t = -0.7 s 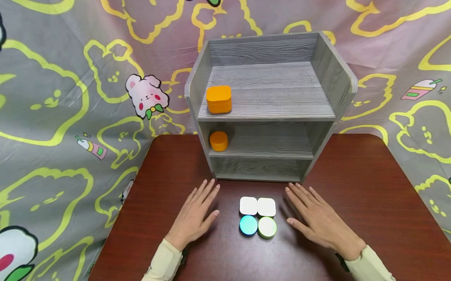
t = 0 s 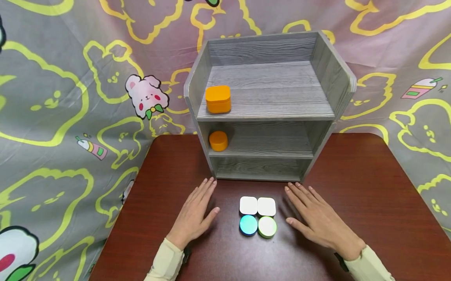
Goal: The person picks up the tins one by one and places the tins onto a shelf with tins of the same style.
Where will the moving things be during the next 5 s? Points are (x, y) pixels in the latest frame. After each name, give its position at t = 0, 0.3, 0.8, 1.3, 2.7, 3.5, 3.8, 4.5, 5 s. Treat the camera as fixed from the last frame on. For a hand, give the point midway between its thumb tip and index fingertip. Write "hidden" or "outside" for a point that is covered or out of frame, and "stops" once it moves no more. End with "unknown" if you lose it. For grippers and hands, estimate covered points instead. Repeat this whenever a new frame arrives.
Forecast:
left hand: (217, 195) (214, 194) (211, 192) (209, 189) (205, 180) (203, 174) (202, 172) (200, 165) (199, 158)
right hand: (286, 204) (285, 204) (284, 204) (284, 205) (281, 209) (280, 211) (278, 214) (274, 219) (273, 222)

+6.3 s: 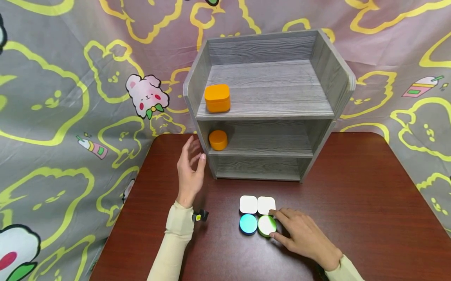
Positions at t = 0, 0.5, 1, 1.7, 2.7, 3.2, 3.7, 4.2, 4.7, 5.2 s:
green round tin: (267, 226) (267, 226) (267, 226) (267, 226) (268, 226) (269, 226) (268, 220) (268, 214) (269, 209) (274, 199)
right hand: (271, 224) (270, 224) (268, 226) (266, 227) (267, 228) (268, 228) (267, 223) (268, 216) (268, 211) (273, 201)

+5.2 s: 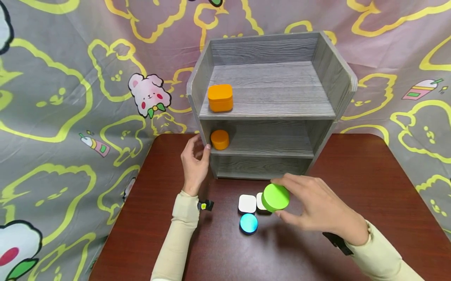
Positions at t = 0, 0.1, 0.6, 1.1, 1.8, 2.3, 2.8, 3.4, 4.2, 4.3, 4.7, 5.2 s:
green round tin: (276, 197) (276, 194) (278, 180) (277, 165) (272, 139) (270, 116) (266, 103) (266, 97) stops
right hand: (275, 200) (276, 197) (278, 182) (276, 168) (272, 141) (268, 117) (263, 103) (265, 95) (262, 95) (262, 95) (269, 94) (275, 120)

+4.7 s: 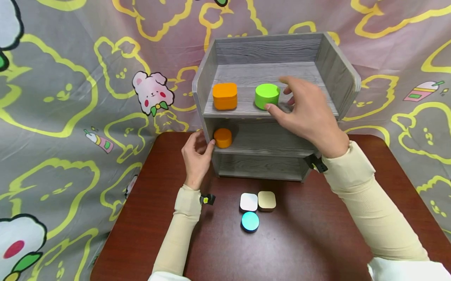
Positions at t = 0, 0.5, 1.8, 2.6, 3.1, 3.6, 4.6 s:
right hand: (274, 93) (280, 119) (252, 203) (249, 217) (250, 222) (249, 223) (249, 226)

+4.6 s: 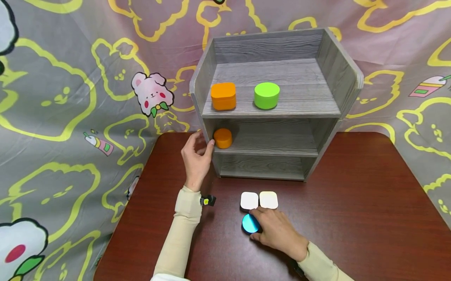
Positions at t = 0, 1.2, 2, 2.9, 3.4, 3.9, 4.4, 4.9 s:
green round tin: (266, 95) (266, 95) (266, 95) (266, 95) (266, 95) (252, 140) (255, 139) (274, 157)
right hand: (251, 227) (250, 227) (251, 228) (261, 138) (265, 94) (250, 140) (251, 151) (250, 180)

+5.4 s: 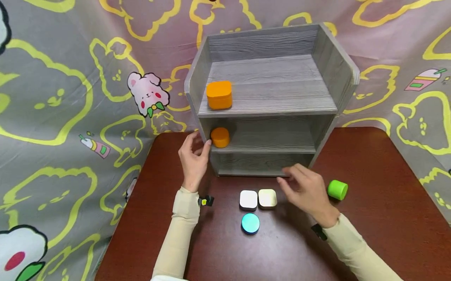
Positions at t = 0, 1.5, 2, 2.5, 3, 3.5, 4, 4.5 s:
green round tin: (338, 190) (315, 183) (268, 147) (256, 134) stops
blue round tin: (250, 223) (250, 223) (250, 223) (250, 223) (250, 223) (250, 223) (248, 212) (292, 141)
right hand: (284, 173) (311, 179) (263, 145) (251, 134) (261, 163) (249, 228) (247, 213) (290, 141)

